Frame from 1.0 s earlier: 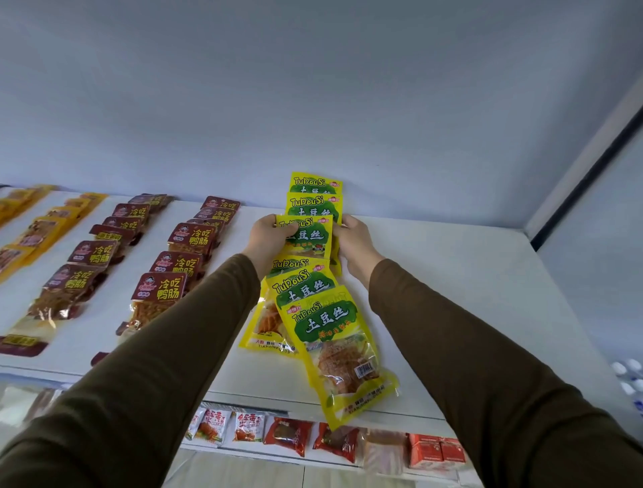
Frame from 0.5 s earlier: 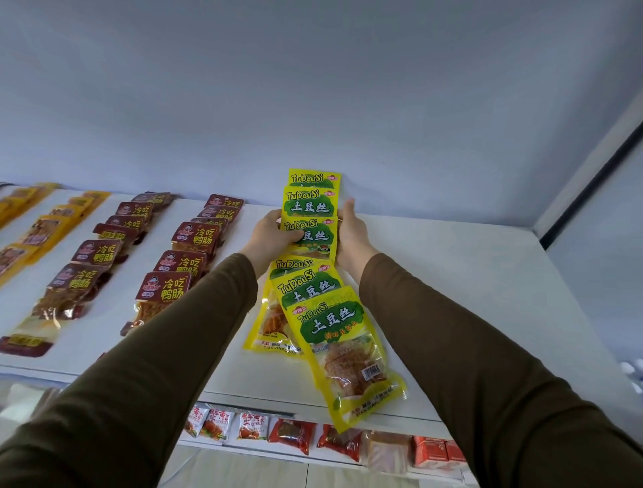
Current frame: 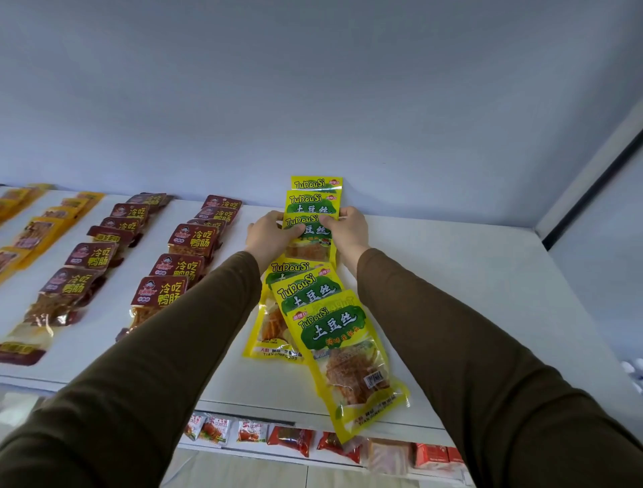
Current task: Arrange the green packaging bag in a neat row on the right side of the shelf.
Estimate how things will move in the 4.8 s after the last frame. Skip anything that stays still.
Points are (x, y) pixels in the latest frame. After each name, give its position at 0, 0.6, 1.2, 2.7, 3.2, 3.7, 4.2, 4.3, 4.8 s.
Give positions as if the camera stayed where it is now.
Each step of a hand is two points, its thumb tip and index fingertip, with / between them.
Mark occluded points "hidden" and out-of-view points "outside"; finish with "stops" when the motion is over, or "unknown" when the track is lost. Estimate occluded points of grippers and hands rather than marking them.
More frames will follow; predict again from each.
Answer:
yellow-green snack packet: (345, 363) (345, 363) (334, 355) (296, 334) (296, 335) stops
yellow-green snack packet: (310, 290) (310, 289) (314, 277) (307, 266) stops
yellow-green snack packet: (273, 316) (275, 312) (279, 294) (297, 244) (299, 243) (305, 245) stops
yellow-green snack packet: (308, 236) (307, 236) (307, 236) (307, 236) (307, 236) (307, 236) (308, 225) stops
left hand: (305, 222)/(290, 221) (283, 267)/(269, 262) (280, 259)/(269, 260) (288, 281)/(275, 273) (257, 238)/(262, 239) (270, 237)/(292, 239) (281, 206)/(308, 225) (285, 205)/(311, 224) (280, 184)/(306, 204)
right hand: (320, 215)/(331, 216) (324, 273)/(343, 272) (332, 281)/(343, 284) (322, 282)/(333, 293) (336, 253)/(348, 244) (340, 249)/(348, 242) (337, 215)/(337, 211) (334, 213)/(332, 211) (353, 195)/(327, 207)

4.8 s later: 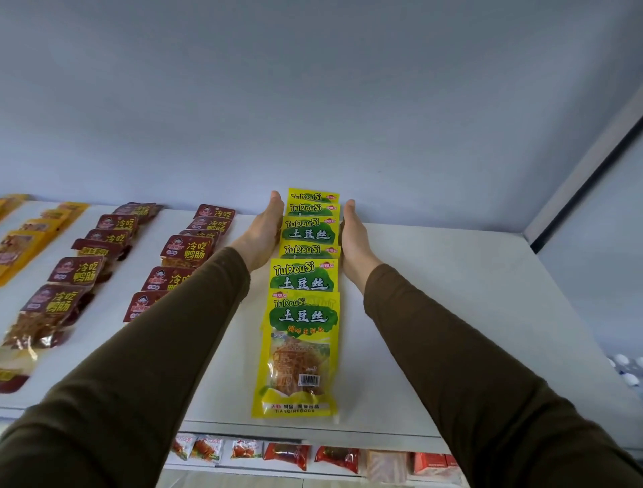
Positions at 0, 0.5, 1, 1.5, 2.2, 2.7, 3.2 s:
left hand: (277, 193)/(302, 213) (289, 193)/(315, 215) (251, 237)/(257, 240) (268, 269)/(298, 276) (268, 269)/(297, 284) (269, 270)/(299, 285) (280, 288)/(269, 268)
right hand: (350, 203)/(324, 215) (347, 201)/(321, 211) (357, 256)/(360, 245) (330, 278)/(345, 262) (332, 276)/(342, 261) (336, 274)/(344, 261) (323, 288)/(334, 270)

